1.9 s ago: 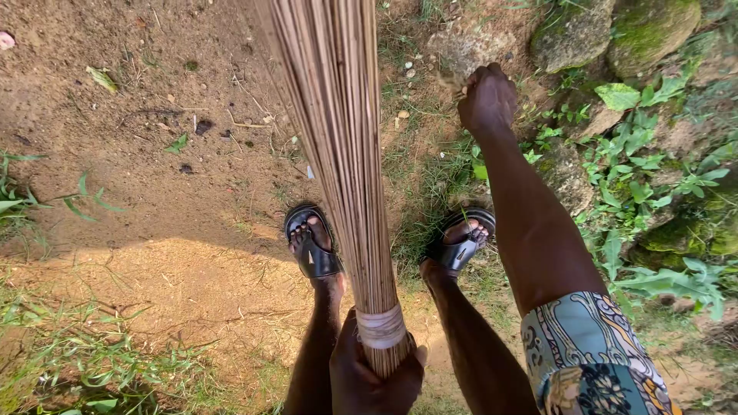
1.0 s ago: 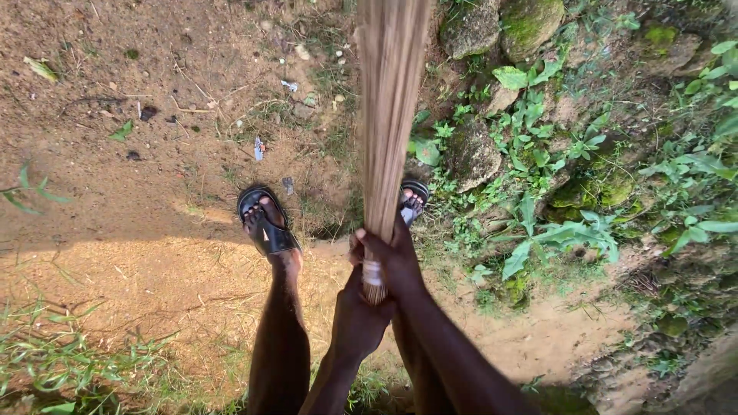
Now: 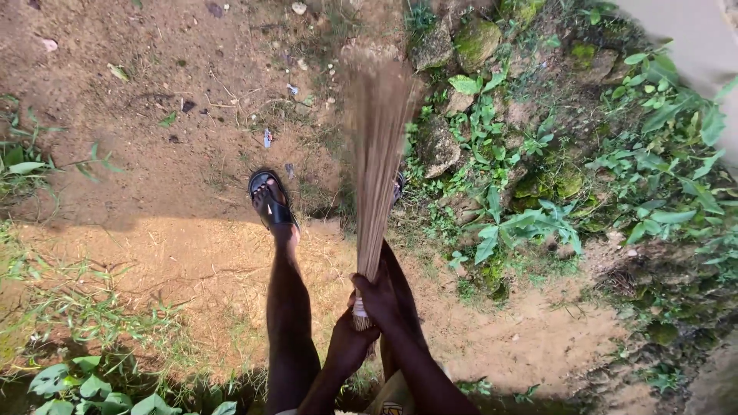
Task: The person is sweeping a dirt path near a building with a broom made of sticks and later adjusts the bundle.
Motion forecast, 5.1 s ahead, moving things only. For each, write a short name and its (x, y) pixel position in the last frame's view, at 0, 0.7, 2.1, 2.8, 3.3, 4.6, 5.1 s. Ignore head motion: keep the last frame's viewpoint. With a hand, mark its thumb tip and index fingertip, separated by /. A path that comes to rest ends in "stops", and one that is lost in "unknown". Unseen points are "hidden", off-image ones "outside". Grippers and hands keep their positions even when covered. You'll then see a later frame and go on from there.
stick broom: (376, 179) (378, 203) (364, 210) (372, 143) (380, 155) (392, 113) (381, 123)
left hand: (376, 325)/(372, 308) (419, 311)/(416, 306) (425, 328)/(418, 309) (414, 286)/(412, 283) (437, 286)/(439, 289) (468, 190)/(472, 193) (456, 211)/(455, 216)
right hand: (351, 274)/(364, 259) (381, 270)/(386, 239) (382, 290)/(387, 246) (366, 244)/(388, 192) (398, 252)/(410, 203) (423, 167)/(427, 114) (407, 186)/(407, 137)

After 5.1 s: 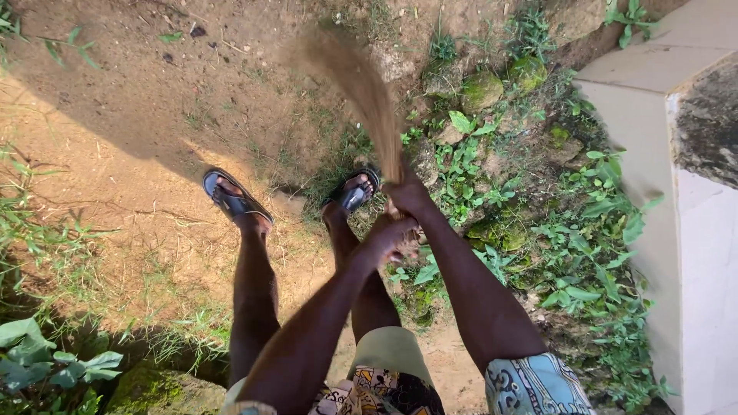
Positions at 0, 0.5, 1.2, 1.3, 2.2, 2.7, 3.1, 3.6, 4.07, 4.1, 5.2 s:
stick broom: (379, 121) (408, 117) (405, 128) (373, 161) (322, 131) (224, 275) (297, 167) (262, 159) (230, 199) (244, 192) (176, 51)
left hand: (417, 222)/(414, 227) (424, 217)/(422, 220) (420, 262)/(422, 262) (425, 269)/(428, 272) (321, 283)/(321, 259) (292, 306)/(296, 298) (306, 298)/(308, 286) (297, 249)/(300, 248) (321, 260)/(322, 246) (323, 257)/(325, 244) (197, 219)/(204, 217)
right hand: (382, 186)/(397, 143) (395, 176)/(417, 137) (395, 213)/(428, 169) (386, 232)/(402, 187) (298, 232)/(330, 192) (275, 311)/(274, 278) (284, 257)/(319, 216) (267, 230)/(295, 186) (284, 246)/(287, 199) (286, 246)/(292, 200) (189, 163)/(218, 118)

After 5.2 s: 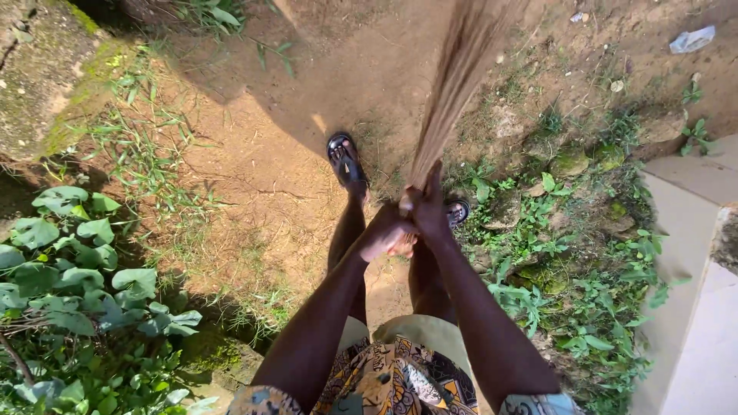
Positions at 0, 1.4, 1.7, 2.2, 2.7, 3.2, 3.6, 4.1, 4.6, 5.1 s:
stick broom: (444, 110) (298, 56) (352, 4) outside outside (405, 5) (441, 21) outside outside outside
left hand: (419, 227)/(417, 226) (341, 144)/(348, 154) (356, 152)/(358, 145) (410, 86)/(399, 65) (396, 56)/(390, 55) (430, 120)/(422, 114) (500, 141)/(494, 139) (520, 86)/(500, 93) (466, 44)/(470, 56) outside
right hand: (415, 184)/(445, 157) (307, 120)/(324, 88) (341, 103)/(369, 50) (404, 38)/(444, 12) (376, 15)/outside (400, 96)/(418, 54) (460, 112)/(472, 65) (468, 69)/(490, 21) (413, 22)/outside outside

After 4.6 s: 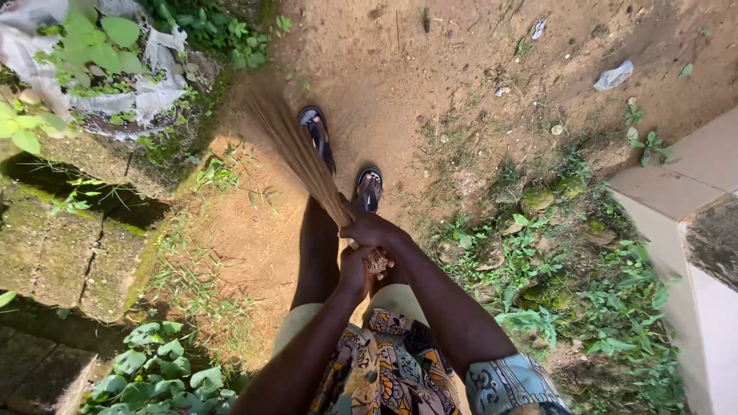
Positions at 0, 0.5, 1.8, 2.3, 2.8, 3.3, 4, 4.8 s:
stick broom: (314, 175) (383, 68) (327, 19) (271, 54) outside outside outside outside
left hand: (375, 241)/(382, 244) (365, 168)/(355, 172) (324, 127)/(320, 137) (276, 128)/(280, 145) (367, 73)/(355, 75) (339, 19)/(334, 31) (395, 75)/(386, 73) (386, 45)/(390, 48)
right hand: (340, 231)/(342, 184) (352, 130)/(382, 103) (303, 95)/(333, 73) (249, 114)/(286, 100) (349, 25)/(383, 8) outside (395, 22)/(419, 19) outside

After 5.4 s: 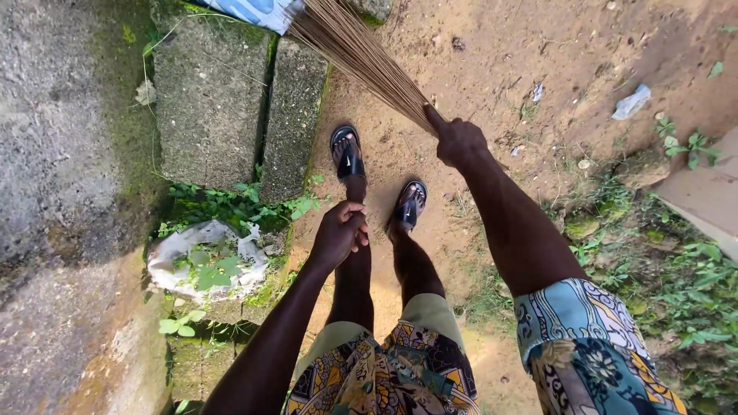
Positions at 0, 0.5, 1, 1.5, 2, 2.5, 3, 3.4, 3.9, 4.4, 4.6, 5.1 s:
stick broom: (386, 78) (454, 136) (495, 50) (426, 100) (461, 89) (455, 56) outside (496, 5) (473, 31) (477, 58) (488, 59) (461, 143)
left hand: (361, 215)/(365, 209) (364, 214)/(367, 213) (383, 217)/(383, 216) (395, 191)/(395, 190) (418, 180)/(419, 179) (431, 168)/(427, 168) (435, 143)/(434, 152) (435, 148)/(433, 156) (425, 196)/(411, 175) (388, 283)/(378, 269) (393, 265)/(374, 242) (450, 236)/(444, 247)
right hand: (446, 142)/(428, 103) (445, 211)/(473, 175) (519, 107)/(525, 71) (421, 155)/(441, 137) (444, 144)/(474, 124) (447, 100)/(471, 79) (477, 35)/(509, 13) (488, 44)/(514, 21) (457, 68)/(488, 36) (469, 109)/(494, 86) (465, 108)/(496, 88) (468, 194)/(486, 166)

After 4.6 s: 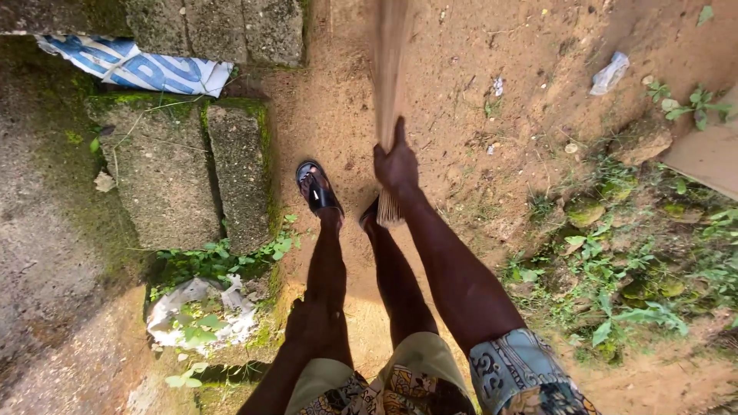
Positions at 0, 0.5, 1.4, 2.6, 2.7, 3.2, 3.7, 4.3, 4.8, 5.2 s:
stick broom: (389, 92) (381, 182) (406, 194) (473, 163) (464, 162) (454, 159) (467, 145) (381, 272) (422, 129) (391, 238)
left hand: (338, 315)/(320, 291) (388, 278)/(390, 286) (412, 268)/(406, 259) (447, 271)/(437, 241) (442, 269)/(433, 239) (430, 263)/(424, 240) (414, 252)/(411, 223) (335, 333)/(338, 316) (342, 266)/(350, 217) (345, 286)/(346, 265)
right hand: (378, 146)/(407, 118) (397, 233)/(416, 197) (407, 247)/(419, 219) (473, 281)/(466, 277) (443, 292)/(438, 292) (509, 250)/(469, 226) (568, 239)/(514, 185) (322, 305)/(329, 285) (352, 216)/(364, 194) (347, 248)/(349, 240)

